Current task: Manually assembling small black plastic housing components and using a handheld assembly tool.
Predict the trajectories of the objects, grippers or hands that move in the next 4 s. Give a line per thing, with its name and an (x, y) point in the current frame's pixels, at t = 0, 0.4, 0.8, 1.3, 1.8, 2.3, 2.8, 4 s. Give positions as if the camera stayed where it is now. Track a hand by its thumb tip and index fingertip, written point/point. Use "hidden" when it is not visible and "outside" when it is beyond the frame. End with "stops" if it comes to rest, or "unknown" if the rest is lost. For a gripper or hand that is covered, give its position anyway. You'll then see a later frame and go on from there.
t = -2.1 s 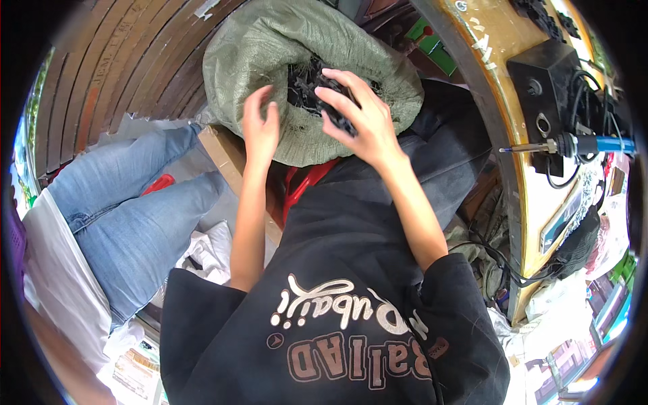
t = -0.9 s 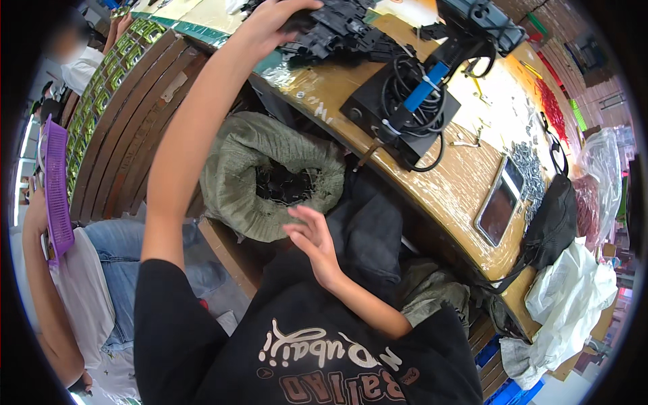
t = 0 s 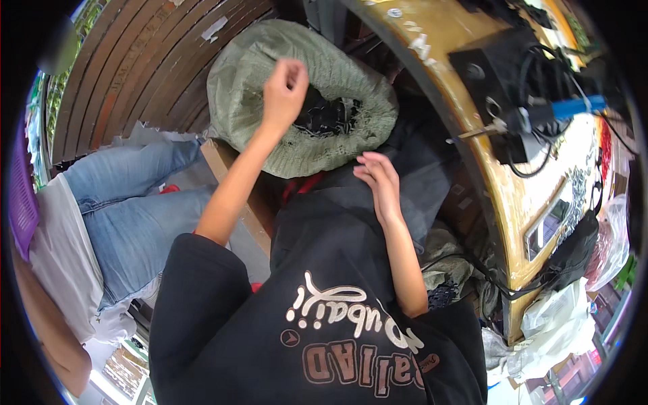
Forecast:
green woven sack with frayed rim: (302, 98) (301, 104) (296, 100) (298, 101) (295, 104) (296, 107) (294, 111) (281, 110)
bunch of black plastic housings: hidden hidden hidden hidden (288, 116) (295, 126) (292, 137) (304, 124)
left hand: (303, 72)/(302, 69) (286, 83)/(285, 70) (270, 57)/(264, 51) (266, 102)/(280, 90) (269, 125)/(269, 115) (268, 130)/(275, 124) (262, 138)/(264, 131) (231, 98)/(226, 100)
right hand: (373, 163)/(367, 155) (318, 92)/(328, 80) (316, 97)/(323, 97) (294, 92)/(301, 89) (282, 115)/(289, 98) (275, 126)/(284, 110) (268, 139)/(269, 131) (302, 121)/(317, 102)

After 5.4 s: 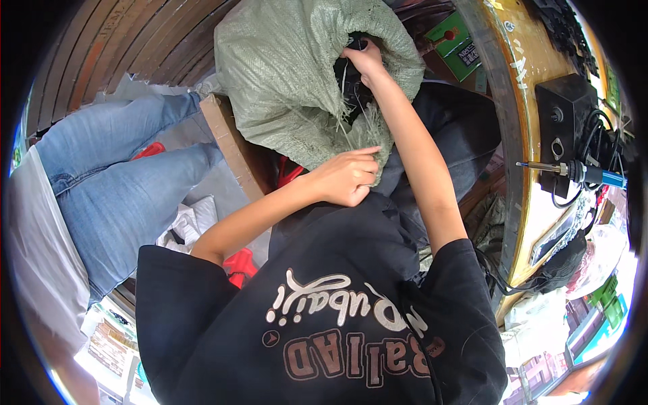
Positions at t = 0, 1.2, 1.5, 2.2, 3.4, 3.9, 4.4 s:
green woven sack with frayed rim: (312, 81) (300, 75) (298, 67) (303, 68) (321, 68) (302, 71) (294, 81)
bunch of black plastic housings: (352, 73) (361, 109) (353, 115) (354, 124) (339, 87) (400, 111) (422, 161)
left hand: (361, 185)/(358, 183) (282, 78)/(276, 74) (271, 34)/(289, 38) (323, 95)/(323, 102) outside (296, 44)/(290, 40) (347, 146)/(371, 131)
right hand: (339, 52)/(349, 42) (365, 98)/(360, 95) (356, 104)/(350, 106) (351, 118)/(349, 112) (347, 128)/(356, 110) (392, 166)/(423, 125) (394, 210)/(436, 179)

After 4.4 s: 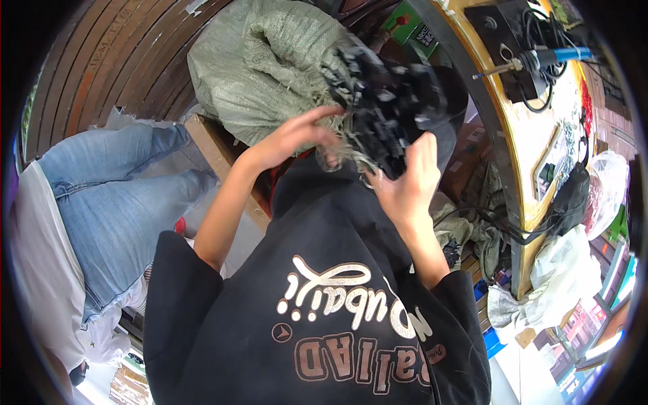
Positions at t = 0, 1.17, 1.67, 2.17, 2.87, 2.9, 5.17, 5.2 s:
bunch of black plastic housings: (387, 106) (278, 60) (305, 57) (320, 49) outside outside outside outside
left hand: (317, 114)/(338, 102) (188, 123)/(210, 124) (256, 70)/(263, 73) (109, 135)/(108, 120) outside unknown
right hand: (376, 165)/(402, 114) (300, 102)/(306, 69) (324, 103)/(330, 67) (328, 100)/(347, 67) unknown

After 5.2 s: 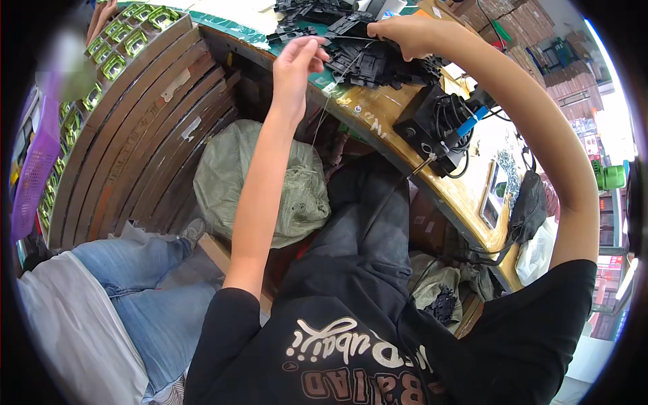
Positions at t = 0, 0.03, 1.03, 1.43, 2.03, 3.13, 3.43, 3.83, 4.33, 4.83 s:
bunch of black plastic housings: (364, 56) (364, 56) (348, 62) (348, 62) hidden hidden hidden hidden hidden hidden
black plastic housing: hidden hidden hidden (322, 75) (286, 68) (481, 297) (470, 330) (473, 345) (446, 262) (440, 256)
small metal clip: hidden hidden hidden hidden hidden hidden hidden hidden (535, 177) (482, 247)
left hand: (314, 43)/(323, 40) (312, 40)/(321, 36) (230, 148)/(219, 141) (329, 86)/(317, 67) (283, 76)/(279, 69) (465, 287)/(478, 306) (468, 333)/(478, 347) (455, 356)/(467, 367) (444, 280)/(444, 260) (434, 270)/(432, 257)
right hand: (410, 55)/(376, 37) (411, 55)/(377, 37) (401, 92)/(364, 46) (506, 228)/(511, 212) (518, 179)/(519, 172) (511, 177)/(514, 172) (513, 175)/(516, 171) (516, 173)/(519, 169) (533, 177)/(536, 175) (480, 249)/(484, 244)

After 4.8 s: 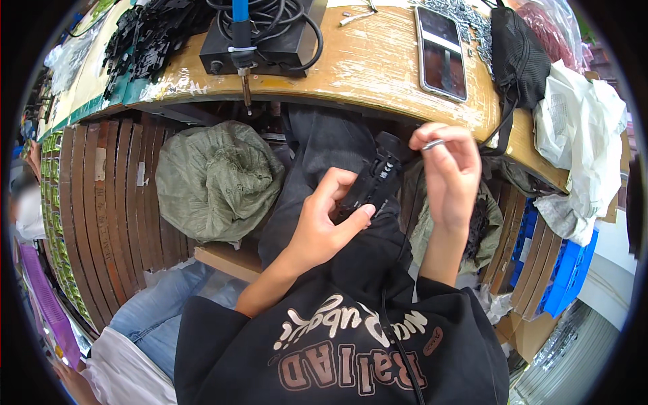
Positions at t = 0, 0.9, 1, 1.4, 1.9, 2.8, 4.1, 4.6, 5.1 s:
black plastic housing: (375, 182) (359, 197) (356, 198) (350, 194) (345, 185) (275, 198) (272, 165) stops
small metal clip: (433, 145) (393, 169) (387, 168) (382, 160) (373, 155) (298, 160) hidden hidden hidden
left hand: (371, 208)/(360, 189) (350, 215)/(347, 196) (348, 215)/(347, 196) (341, 209)/(342, 190) (332, 204)/(335, 182) (279, 176)/(306, 170) (265, 141)/(257, 131) stops
right hand: (432, 150)/(436, 137) (407, 169)/(405, 158) (400, 169)/(399, 160) (393, 162)/(396, 154) (382, 159)/(381, 148) (305, 160)/(297, 153) (275, 179)/(274, 171) (276, 179)/(273, 169) (273, 173)/(269, 166)

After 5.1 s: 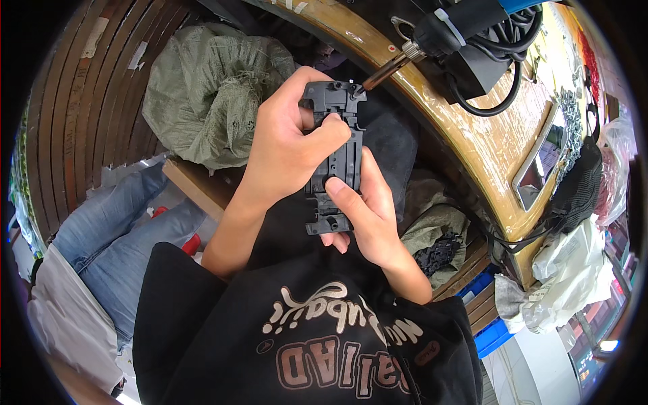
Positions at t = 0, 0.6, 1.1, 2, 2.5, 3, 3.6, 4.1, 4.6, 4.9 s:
black plastic housing: (334, 158) (332, 161) (396, 208) (430, 261) hidden hidden hidden hidden hidden hidden
open green woven sack of black parts: (433, 241) (433, 241) (433, 241) (433, 241) (422, 239) (426, 242) (422, 235) (425, 239) stops
left hand: (340, 121)/(336, 99) (339, 125)/(337, 101) (202, 77)/(229, 66) unknown
right hand: (333, 179)/(327, 158) (330, 184)/(325, 158) (402, 228)/(405, 209) (424, 264)/(423, 266) (433, 265)/(439, 273) (430, 266)/(428, 267) (412, 276)/(410, 275) (430, 263)/(431, 269) (439, 267)/(441, 267) (430, 271)/(431, 270)

